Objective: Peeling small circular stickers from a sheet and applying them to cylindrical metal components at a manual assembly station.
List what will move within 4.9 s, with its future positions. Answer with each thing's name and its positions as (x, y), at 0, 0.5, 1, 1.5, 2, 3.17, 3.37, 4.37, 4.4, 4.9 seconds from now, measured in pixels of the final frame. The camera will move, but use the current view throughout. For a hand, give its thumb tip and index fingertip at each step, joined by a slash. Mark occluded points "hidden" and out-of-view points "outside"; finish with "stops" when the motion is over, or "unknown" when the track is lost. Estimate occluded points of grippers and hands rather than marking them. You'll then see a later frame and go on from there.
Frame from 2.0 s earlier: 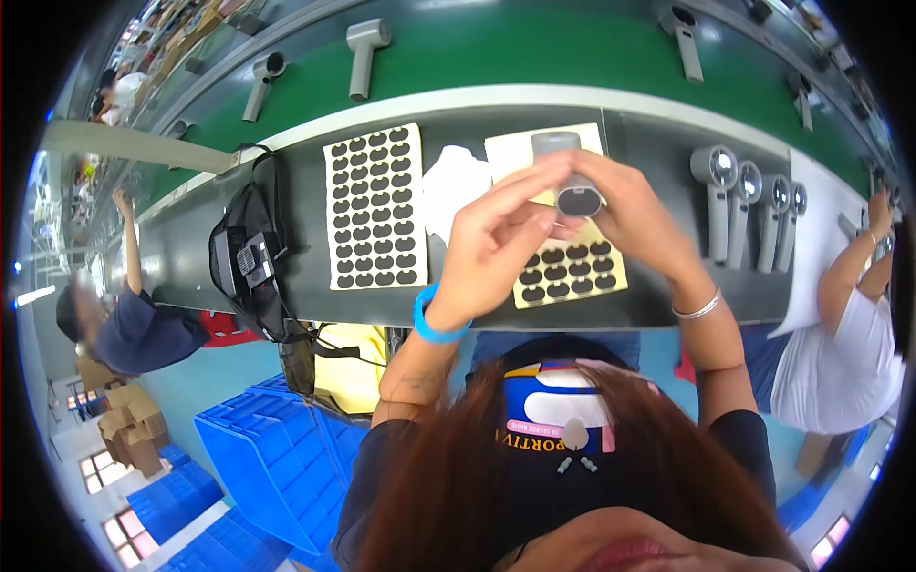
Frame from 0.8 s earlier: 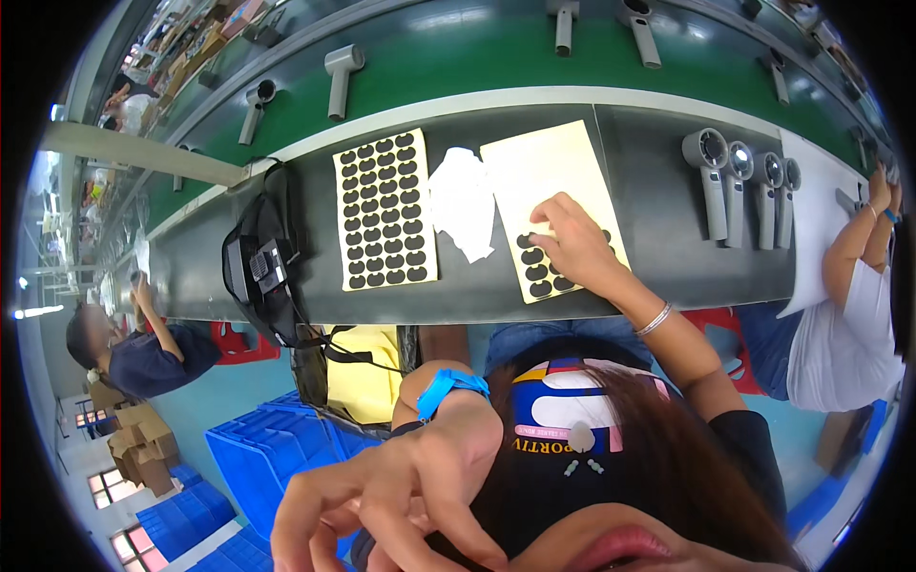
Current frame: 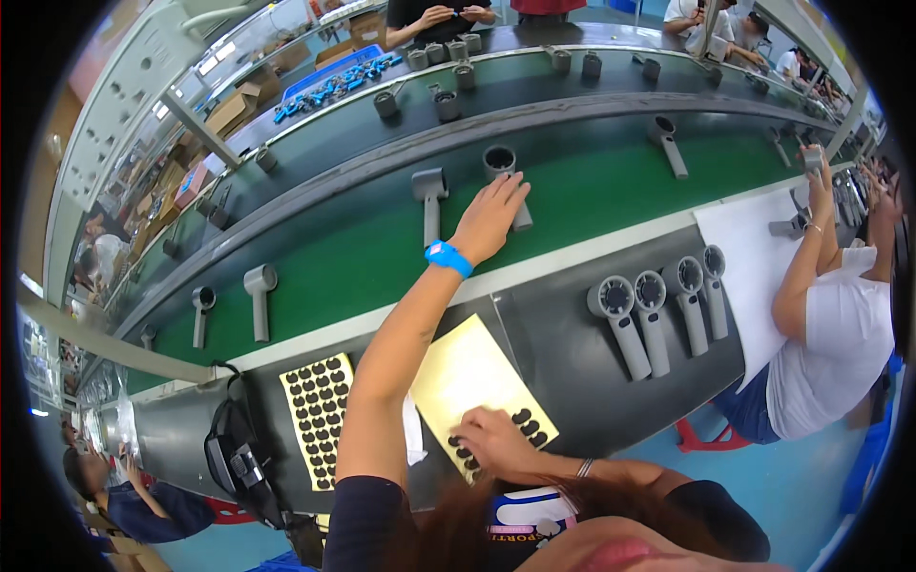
gray handheld fan: (505, 179) (471, 185) (407, 399) (473, 472) (459, 471) (459, 475) (460, 476) (468, 478) (468, 478) (448, 481)
black oval sticker: (455, 434) (455, 438) (466, 445) (516, 475) (501, 487) (498, 489) (497, 489) (512, 484) (512, 484) (474, 478)
left hand: (502, 213)/(527, 187) (477, 212)/(488, 183) (447, 391)/(416, 358) (493, 459)/(479, 437) (492, 478)/(491, 454) (496, 487)/(494, 460) (496, 487)/(495, 460) (510, 485)/(504, 460) (510, 485)/(504, 460) (471, 478)/(475, 452)
right hand: (461, 443)/(453, 435) (461, 439)/(457, 432) (480, 438)/(475, 435) (533, 461)/(534, 459) (520, 477)/(535, 447) (516, 478)/(535, 450) (516, 479)/(536, 450) (533, 474)/(546, 445) (532, 474)/(545, 445) (530, 426)/(534, 398)

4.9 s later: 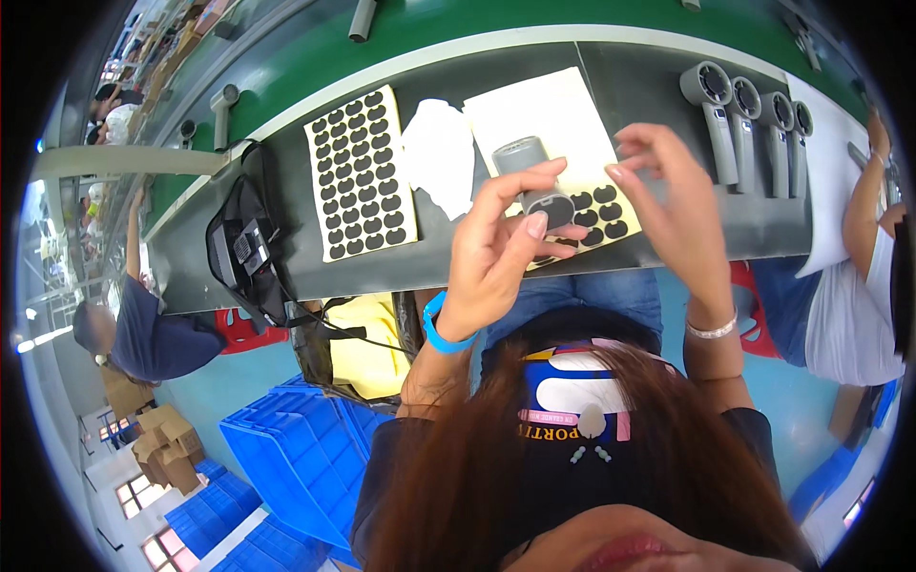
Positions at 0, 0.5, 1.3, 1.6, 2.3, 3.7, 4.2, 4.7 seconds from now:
gray handheld fan: (531, 174) (402, 1) outside stops
gray handheld fan: (691, 4) (691, 4) (691, 4) (691, 4) outside (622, 146) (630, 144) (632, 138)
black oval sticker: (551, 212) (429, 26) hidden hidden hidden hidden hidden hidden
black oval sticker: (604, 193) (604, 193) (604, 193) (627, 128) hidden (657, 200) stops
left hand: (543, 216)/(554, 179) (460, 20)/(447, 5) (602, 175)/(612, 96) (595, 192)/(611, 103) (598, 197)/(613, 104) (607, 223)/(612, 173) (605, 216)/(616, 176) (604, 215)/(617, 177)
right hand: (618, 173)/(629, 136) (545, 223)/(533, 170) (630, 145)/(633, 131) (626, 147)/(633, 137) outside (651, 210)/(682, 156) stops

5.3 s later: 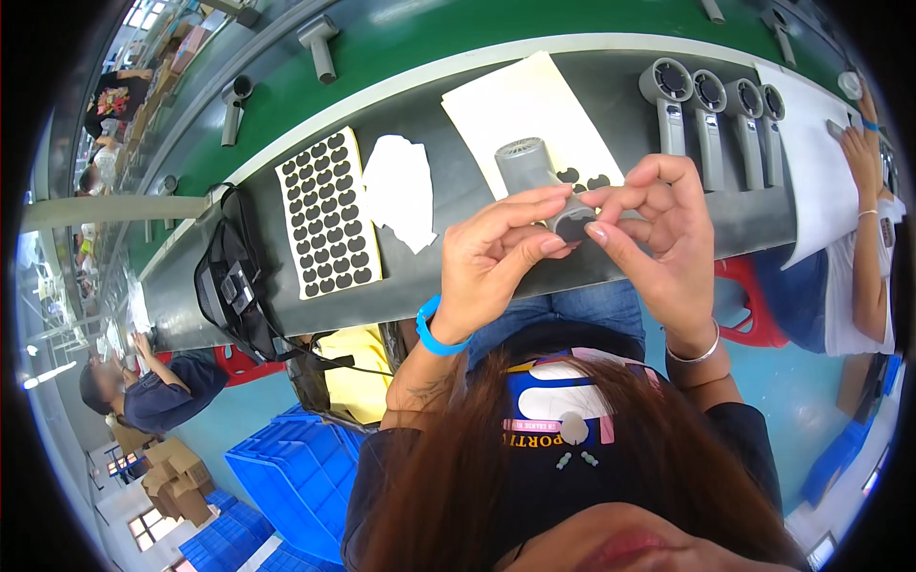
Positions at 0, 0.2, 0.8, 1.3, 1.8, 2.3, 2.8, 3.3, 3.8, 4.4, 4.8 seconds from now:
gray handheld fan: (535, 176) (536, 178) (532, 178) (537, 177) (554, 175) (560, 183) (499, 188) (445, 43) outside stops
black oval sticker: (574, 230) (574, 230) (578, 231) (581, 232) (586, 230) (598, 233) (535, 225) (479, 85) hidden hidden hidden
black oval sticker: hidden hidden hidden hidden hidden hidden hidden (541, 170) (541, 170) (579, 169) (597, 154)

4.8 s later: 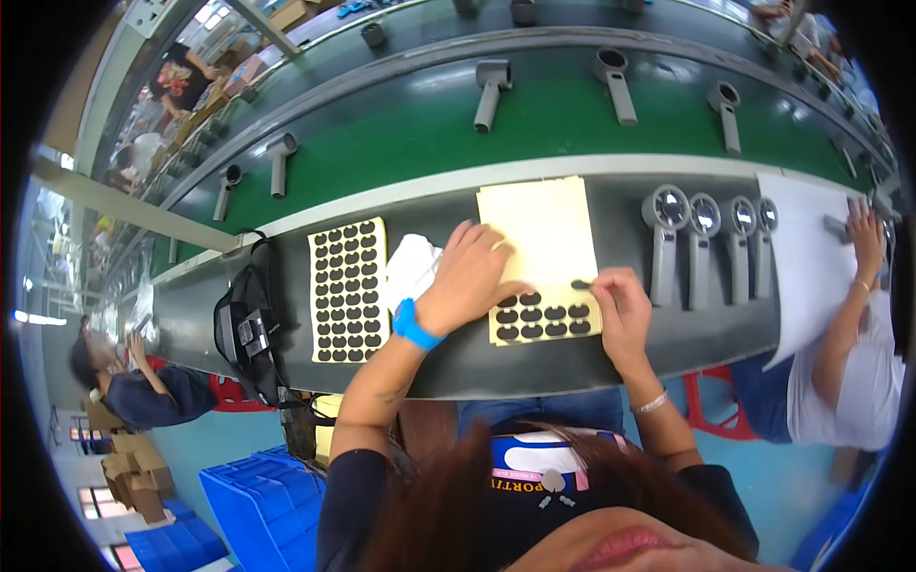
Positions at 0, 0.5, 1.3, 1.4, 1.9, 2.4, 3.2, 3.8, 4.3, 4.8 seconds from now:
gray handheld fan: (617, 83) (591, 71) (539, 277) (530, 292) (523, 313) (528, 310) (530, 307) (534, 311) (538, 320) (512, 316)
black oval sticker: (581, 285) (571, 281) (754, 278) (682, 324) (522, 379) (541, 360) (544, 357) (551, 355) (559, 365) (535, 359)
left hand: (524, 287)/(510, 244) (599, 98)/(578, 97) (511, 283)/(507, 247) (516, 292)/(506, 255) (528, 341)/(544, 300) (546, 349)/(561, 305) (547, 342)/(563, 306) (551, 338)/(565, 306) (556, 340)/(571, 312) (540, 335)/(557, 308)
right hand: (595, 288)/(597, 284) (581, 298)/(583, 294) (742, 271)/(750, 262) (685, 299)/(703, 276) (567, 341)/(596, 305) (581, 336)/(614, 301) (582, 334)/(615, 299) (581, 333)/(614, 300) (588, 336)/(618, 303) (598, 326)/(598, 288)

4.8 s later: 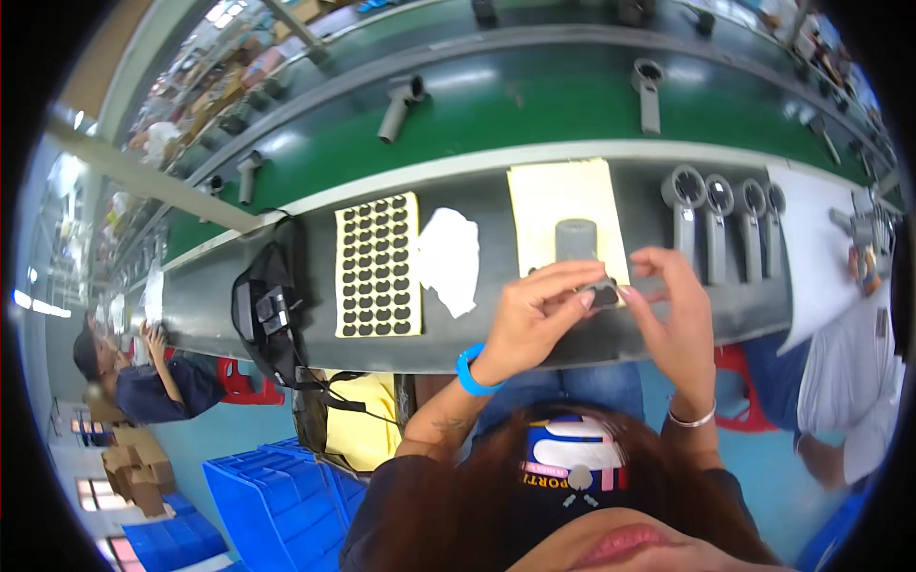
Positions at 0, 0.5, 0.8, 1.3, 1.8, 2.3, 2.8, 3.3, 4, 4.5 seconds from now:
gray handheld fan: (581, 255) (527, 248) (523, 120) (525, 95) stops
gray handheld fan: (648, 93) (648, 93) (648, 93) (648, 93) (648, 93) (648, 93) (648, 93) (572, 88) (580, 262) (583, 278)
black oval sticker: (601, 296) (582, 281) hidden hidden hidden hidden hidden hidden hidden hidden
black oval sticker: (604, 284) (604, 284) (604, 284) (604, 284) (625, 286) (628, 280) (612, 283) (610, 257) (602, 198) (637, 299)
left hand: (584, 299)/(601, 273) (587, 294)/(577, 265) (542, 243)/(541, 198) (551, 287)/(550, 257) (591, 315)/(594, 250) (599, 316)/(597, 246) (600, 317)/(599, 248) (605, 320)/(603, 250) (594, 285)/(588, 231) (595, 310)/(605, 273)
right hand: (637, 292)/(639, 253) (592, 267)/(568, 239) (570, 148)/(537, 137) (583, 167)/(559, 145) (615, 292)/(615, 279) (625, 287)/(626, 275) (620, 288)/(626, 282) (563, 120)/(586, 82) (597, 277)/(617, 210) (651, 303)/(653, 291)

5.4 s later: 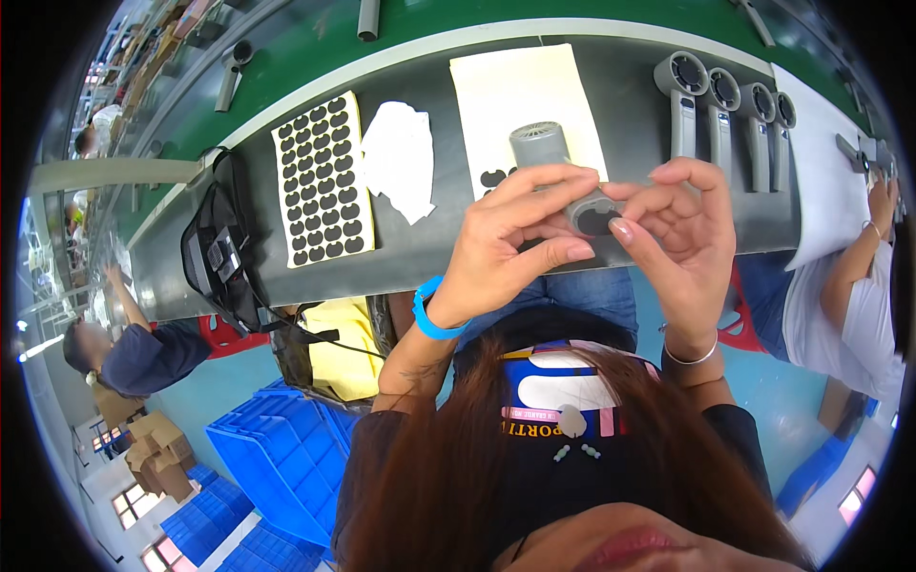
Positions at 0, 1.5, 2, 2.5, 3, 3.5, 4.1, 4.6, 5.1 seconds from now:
gray handheld fan: (552, 160) (567, 133) (583, 133) (577, 140) (556, 151) (399, 26) outside outside outside
black oval sticker: (597, 222) (596, 223) (596, 222) (595, 222) (594, 227) (563, 82) hidden hidden hidden
left hand: (582, 252)/(592, 181) (575, 233)/(592, 187) (577, 229)/(594, 191) (574, 229)/(594, 194) (576, 232)/(597, 199) (560, 103)/(555, 59) outside (570, 156)/(558, 103) (572, 161)/(556, 104)
right hand: (619, 227)/(654, 166) (616, 227)/(655, 157) (620, 224)/(653, 162) (622, 230)/(656, 178) (620, 235)/(635, 179) (556, 143)/(560, 82) (569, 138)/(563, 111) (598, 210)/(597, 198) (597, 211)/(601, 200)

